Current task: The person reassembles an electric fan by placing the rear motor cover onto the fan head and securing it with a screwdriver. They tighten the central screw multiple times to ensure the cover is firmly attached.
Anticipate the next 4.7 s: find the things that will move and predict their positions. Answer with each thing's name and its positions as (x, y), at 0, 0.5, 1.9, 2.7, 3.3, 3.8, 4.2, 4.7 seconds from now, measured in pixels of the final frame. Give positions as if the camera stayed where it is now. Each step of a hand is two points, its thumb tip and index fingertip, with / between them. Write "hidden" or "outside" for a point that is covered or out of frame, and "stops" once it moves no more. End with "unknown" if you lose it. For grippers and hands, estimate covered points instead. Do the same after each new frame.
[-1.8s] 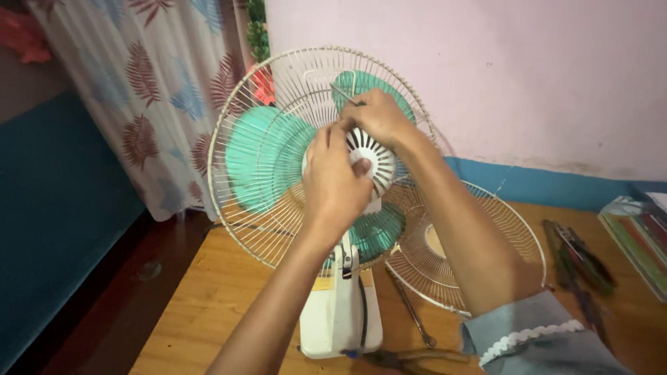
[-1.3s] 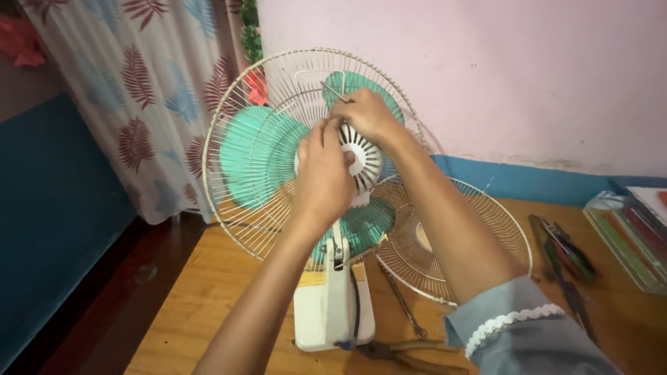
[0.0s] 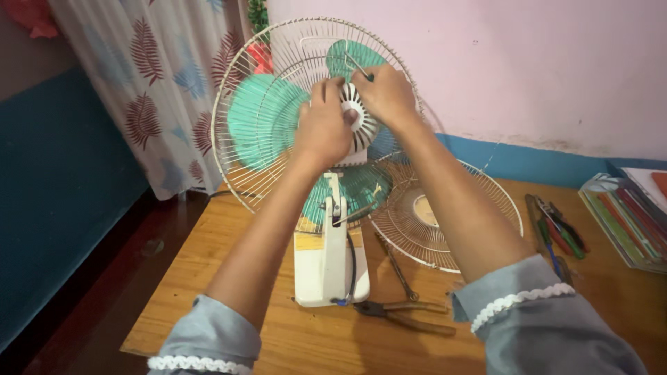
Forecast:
white table fan with green blades: (318, 151) (324, 154) (316, 141) (315, 138) (314, 140) (314, 135) (311, 135) (316, 139)
white vented rear motor cover: (352, 120) (349, 122) (334, 129) (340, 136) (345, 123) (347, 120) (348, 138) (349, 124)
green-handled screwdriver: (367, 75) (373, 81) (361, 104) (377, 108) (388, 111) (373, 93) (383, 104) (396, 117)
left hand: (350, 115)/(339, 81) (347, 110)/(343, 76) (348, 82)/(358, 89) (327, 47)/(351, 81) (330, 47)/(363, 86) (319, 47)/(361, 84) (348, 74)/(360, 77) (325, 47)/(368, 86)
right hand: (353, 74)/(357, 76) (356, 74)/(364, 91) (344, 119)/(361, 87) (344, 113)/(342, 104) (358, 119)/(382, 98) (358, 122)/(357, 81) (318, 109)/(305, 100) (358, 123)/(384, 106)

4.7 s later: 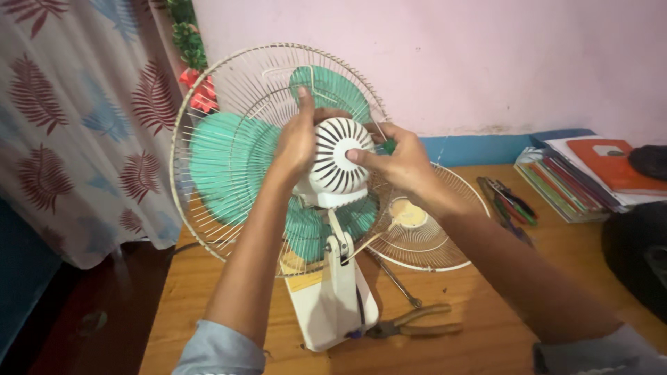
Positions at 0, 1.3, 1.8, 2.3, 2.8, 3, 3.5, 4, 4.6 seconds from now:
white table fan with green blades: (304, 182) (299, 178) (302, 171) (299, 174) (300, 170) (299, 166) (296, 169) (302, 186) (308, 185)
white vented rear motor cover: (338, 159) (336, 158) (345, 161) (342, 170) (345, 158) (346, 158) (341, 151) (335, 153) (318, 155)
green-handled screwdriver: (386, 145) (382, 140) (352, 123) (360, 118) (368, 114) (364, 119) (377, 111) (446, 147) hidden
left hand: (302, 85)/(347, 116) (305, 90)/(345, 116) (311, 90)/(343, 117) (306, 90)/(338, 106) (309, 91)/(343, 116) (310, 89)/(344, 114) (307, 84)/(342, 110) (302, 191)/(283, 182) (357, 230)/(329, 216)
right hand: (351, 159)/(366, 134) (350, 157)/(365, 121) (359, 154)/(345, 111) (356, 156)/(342, 144) (360, 157)/(353, 117) (359, 157)/(352, 120) (350, 150)/(346, 114) (418, 150)/(414, 146) (468, 253)/(466, 262)

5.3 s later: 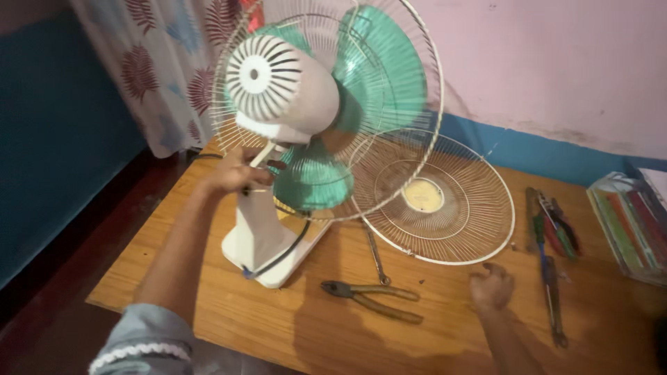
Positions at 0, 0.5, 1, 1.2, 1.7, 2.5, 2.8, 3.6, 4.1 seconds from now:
white table fan with green blades: (307, 135) (315, 136) (311, 132) (308, 131) (316, 141) (296, 136) (286, 137) (288, 125) (279, 120)
white vented rear motor cover: (279, 89) (283, 90) (299, 98) (301, 94) (312, 97) (295, 84) (288, 81) (288, 71) (286, 72)
left hand: (269, 178)/(278, 163) (275, 173)/(254, 140) (274, 185)/(270, 159) (264, 179)/(267, 156) (257, 144)/(270, 128) (214, 95)/(231, 90) (218, 35)/(219, 24) (226, 32)/(232, 22) (222, 25)/(236, 17)
right hand: (471, 268)/(486, 264) (458, 242)/(472, 238) (452, 123)/(443, 125) (449, 140)/(440, 135) (399, 223)/(397, 228) (376, 208)/(401, 188) (388, 137)/(411, 101) (409, 75)/(424, 87) (388, 77)/(414, 86)

